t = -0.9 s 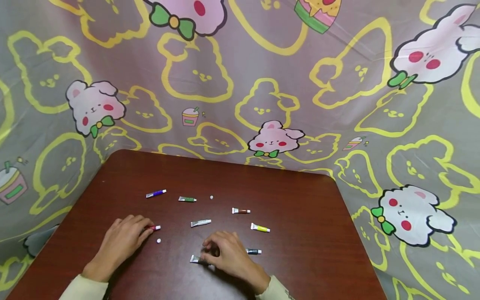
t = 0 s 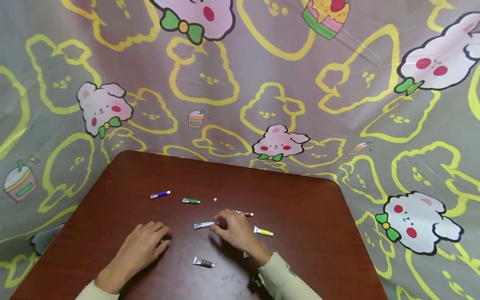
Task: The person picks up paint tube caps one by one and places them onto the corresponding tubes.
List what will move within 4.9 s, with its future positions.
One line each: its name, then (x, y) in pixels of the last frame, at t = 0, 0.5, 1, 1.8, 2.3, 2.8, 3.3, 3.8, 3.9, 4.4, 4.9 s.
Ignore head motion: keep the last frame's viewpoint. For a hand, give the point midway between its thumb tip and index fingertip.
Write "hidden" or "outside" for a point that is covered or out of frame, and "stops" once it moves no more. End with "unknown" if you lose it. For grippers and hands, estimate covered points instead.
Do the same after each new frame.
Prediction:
dark brown paint tube: (203, 262) (203, 262) (203, 262) (202, 262) (201, 264) (200, 257) (200, 247) stops
left hand: (169, 239) (193, 258) (197, 266) (196, 263) (195, 265) (195, 259) (193, 250) (195, 250) (196, 250) (196, 249) (200, 250)
right hand: (212, 226) (215, 211) (215, 203) (210, 196) (211, 196) (212, 209) (213, 228) (213, 240) (213, 242) (212, 248) (210, 250)

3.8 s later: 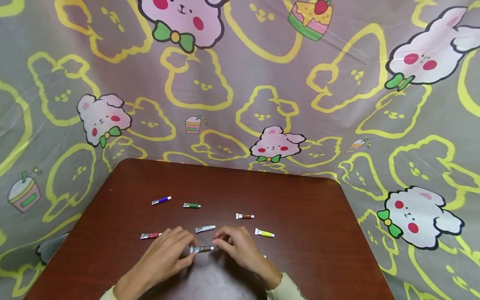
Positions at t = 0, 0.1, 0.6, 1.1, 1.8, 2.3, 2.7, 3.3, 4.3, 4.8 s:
dark brown paint tube: (202, 249) (202, 249) (202, 249) (199, 250) (205, 251) (201, 245) (202, 246) (202, 245) (203, 252) (204, 264)
small white cap: hidden hidden hidden hidden hidden (211, 243) (211, 242) (212, 242) (211, 256) (211, 263)
left hand: (195, 252) (195, 253) (195, 252) (199, 252) (207, 254) (203, 248) (204, 249) (203, 248) (206, 255) (202, 263)
right hand: (213, 242) (212, 244) (212, 250) (209, 252) (215, 245) (208, 246) (213, 246) (209, 244) (212, 253) (213, 247)

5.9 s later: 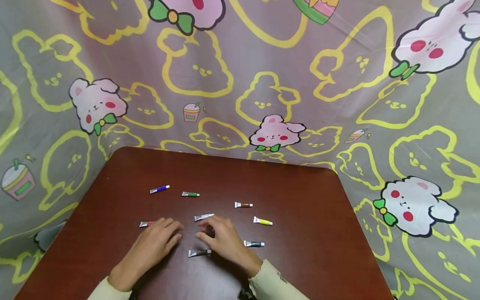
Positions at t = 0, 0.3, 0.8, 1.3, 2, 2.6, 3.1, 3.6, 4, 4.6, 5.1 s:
green paint tube: (191, 194) (191, 194) (191, 194) (191, 194) (191, 194) (191, 194) (194, 195) (193, 197) (190, 200) (197, 214) (204, 226)
small white cap: (163, 235) (163, 235) (163, 235) (163, 235) (164, 234) (173, 235) (176, 238) (184, 240) (199, 234) (216, 227) (225, 224)
left hand: (181, 234) (173, 227) (162, 213) (153, 205) (161, 198) (179, 195) (191, 195) (191, 198) (190, 203) (196, 217) (203, 229)
right hand: (197, 231) (188, 234) (172, 236) (165, 235) (163, 235) (173, 237) (177, 241) (184, 242) (198, 237) (215, 231) (223, 227)

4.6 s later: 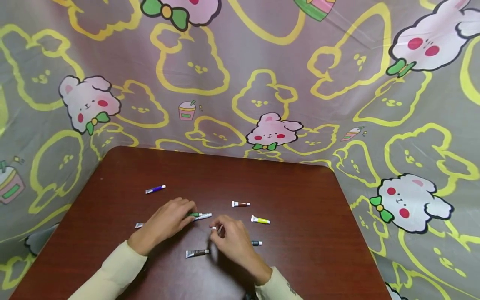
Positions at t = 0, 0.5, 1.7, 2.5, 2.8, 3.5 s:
green paint tube: (194, 215) (201, 227) (205, 228) (208, 227) stops
left hand: (193, 218) (200, 229) (206, 230) (210, 229) stops

